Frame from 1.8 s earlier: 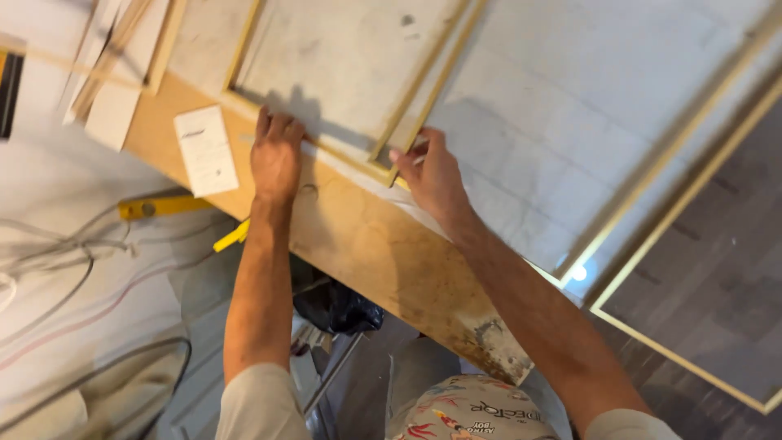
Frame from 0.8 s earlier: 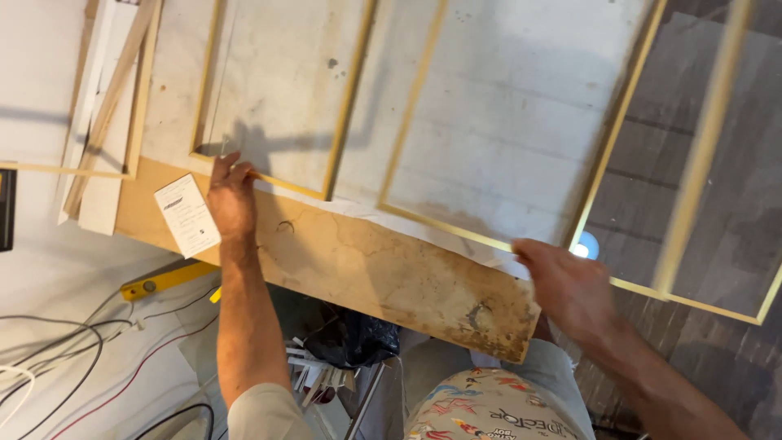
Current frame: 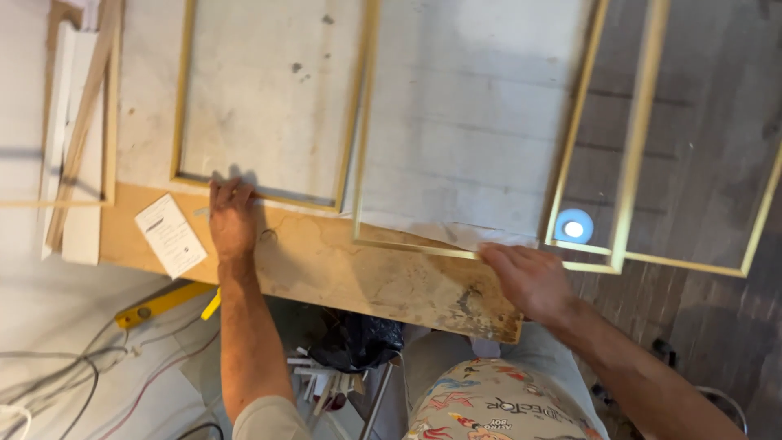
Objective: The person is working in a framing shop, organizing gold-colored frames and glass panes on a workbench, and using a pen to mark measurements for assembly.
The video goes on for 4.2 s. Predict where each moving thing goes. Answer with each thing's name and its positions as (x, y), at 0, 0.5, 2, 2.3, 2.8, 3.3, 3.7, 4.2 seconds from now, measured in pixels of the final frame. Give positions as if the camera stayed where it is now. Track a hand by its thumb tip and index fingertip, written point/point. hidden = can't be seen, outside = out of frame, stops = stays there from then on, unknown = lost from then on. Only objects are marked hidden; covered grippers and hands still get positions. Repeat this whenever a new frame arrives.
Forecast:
large gold frame with glass: (501, 122) (481, 122) (480, 131) (480, 128) (462, 124) (476, 108) stops
left hand: (255, 193)/(251, 187) (261, 219)/(250, 200) (315, 206)/(313, 200) (315, 204)/(309, 193) (315, 205)/(307, 193) (318, 202)/(311, 190) (317, 205)/(310, 192) (318, 207)/(314, 197)
right hand: (493, 258)/(479, 254) (468, 243)/(457, 240) (458, 227)/(461, 225) (456, 226)/(460, 225) (444, 232)/(442, 225) (458, 261)/(458, 252) (454, 288)/(459, 282) (454, 289)/(460, 284)

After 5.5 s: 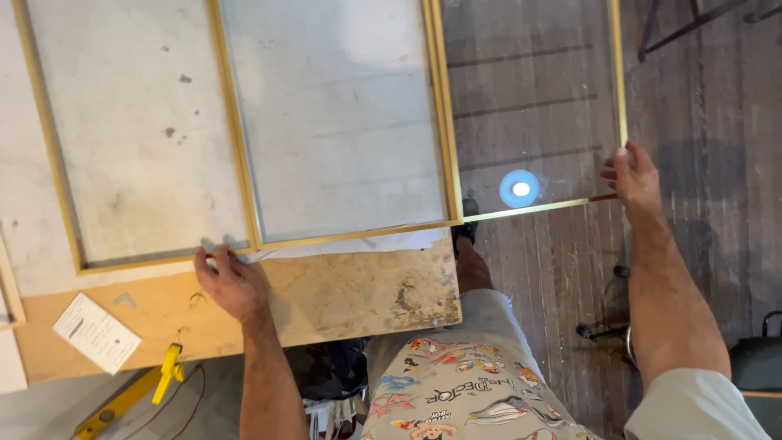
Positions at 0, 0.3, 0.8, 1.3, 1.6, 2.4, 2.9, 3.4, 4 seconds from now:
narrow gold frame with glass: (535, 98) (535, 92) (538, 81) (548, 64) (538, 93) stops
white framed panel: hidden hidden hidden hidden hidden hidden (433, 239) (435, 239) (450, 242)
left hand: (224, 262)/(223, 244) (227, 258)/(225, 245) (229, 262)/(229, 244) (246, 275)/(218, 270) (326, 357)/(310, 358) (428, 315)/(409, 311) (428, 286)/(408, 283) (429, 259)/(410, 258) (449, 257)/(436, 258)
right hand: (620, 149)/(627, 141) (612, 152)/(621, 140) (615, 148)/(623, 149) (663, 138)/(634, 156) (615, 201)/(604, 211) (587, 272)/(587, 265) (631, 317)/(630, 314) (640, 320)/(636, 318) (573, 290)/(568, 288)

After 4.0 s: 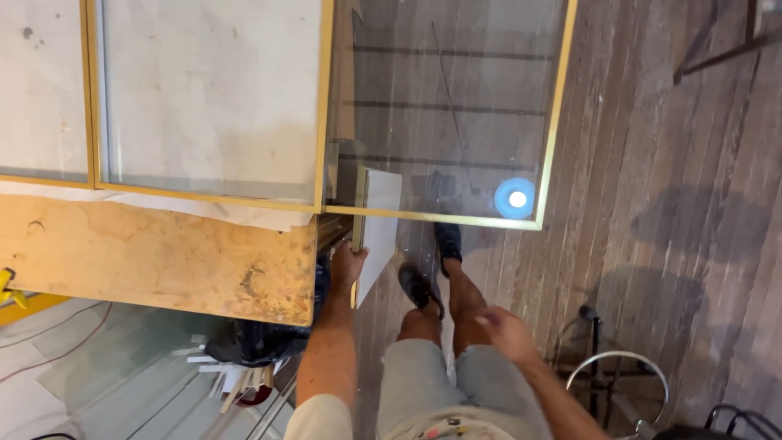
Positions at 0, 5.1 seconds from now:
white framed panel: (376, 232) outside
right hand: (480, 318)/(480, 315) outside

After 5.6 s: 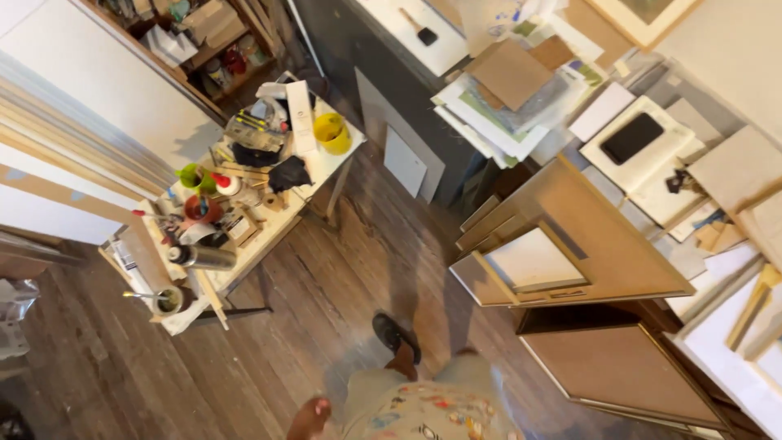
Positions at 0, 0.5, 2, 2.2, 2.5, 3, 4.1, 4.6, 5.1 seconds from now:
left hand: (331, 395)/(330, 404) (307, 398)/(308, 398) outside outside outside/(94, 434) outside outside outside outside

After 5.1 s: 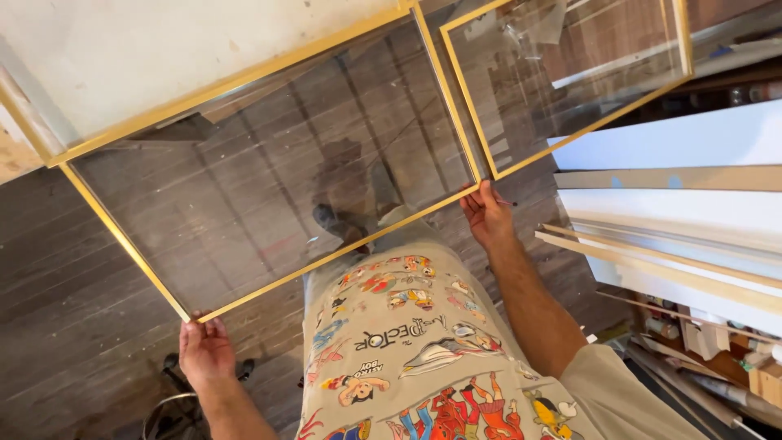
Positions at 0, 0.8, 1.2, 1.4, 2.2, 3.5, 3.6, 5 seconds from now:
narrow gold frame with glass: (281, 159) (290, 150) (292, 150) (289, 147) (293, 161) (314, 164) (318, 166) (361, 166)
purple pen: hidden (505, 205) (507, 202) (506, 200) (506, 199) (657, 41) (642, 37) hidden
left hand: (193, 324)/(188, 319) (193, 326)/(190, 317) (192, 327)/(189, 318) (197, 328)/(195, 322) (286, 283)/(287, 271) (412, 214)/(408, 205) (434, 203)/(427, 195) (476, 175)/(462, 175)
right hand: (483, 182)/(476, 185) (482, 184)/(477, 183) (482, 182)/(477, 183) (481, 182)/(477, 183) (486, 176)/(482, 182) (629, 31)/(594, 58) (605, 47)/(595, 51) (709, 43)/(730, 69)

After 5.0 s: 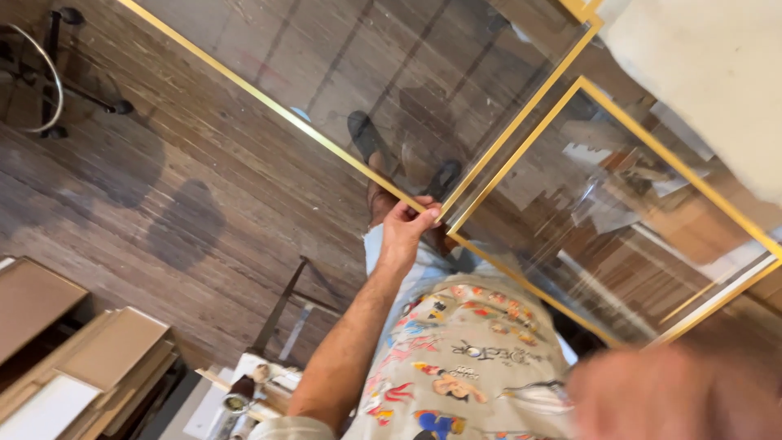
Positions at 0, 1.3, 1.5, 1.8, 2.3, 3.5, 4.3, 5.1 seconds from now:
narrow gold frame with glass: (379, 67) (424, 86) (424, 85) (426, 86) (410, 85) (391, 80) (384, 52) (353, 4)
purple pen: hidden (434, 178) (446, 170) (435, 170) (537, 59) (526, 87) (524, 124) (524, 117)
left hand: (441, 210)/(433, 198) (451, 214)/(441, 203) (453, 212)/(441, 200) (454, 213)/(442, 201) (451, 210)/(441, 200) (449, 209)/(439, 199) (428, 210)/(416, 191) outside
right hand: (775, 355)/(726, 403) (426, 177)/(434, 183) (436, 172)/(444, 177) (428, 169)/(437, 174) (521, 60)/(532, 66) (515, 87)/(531, 87) (505, 147)/(505, 133) (499, 139)/(502, 119)

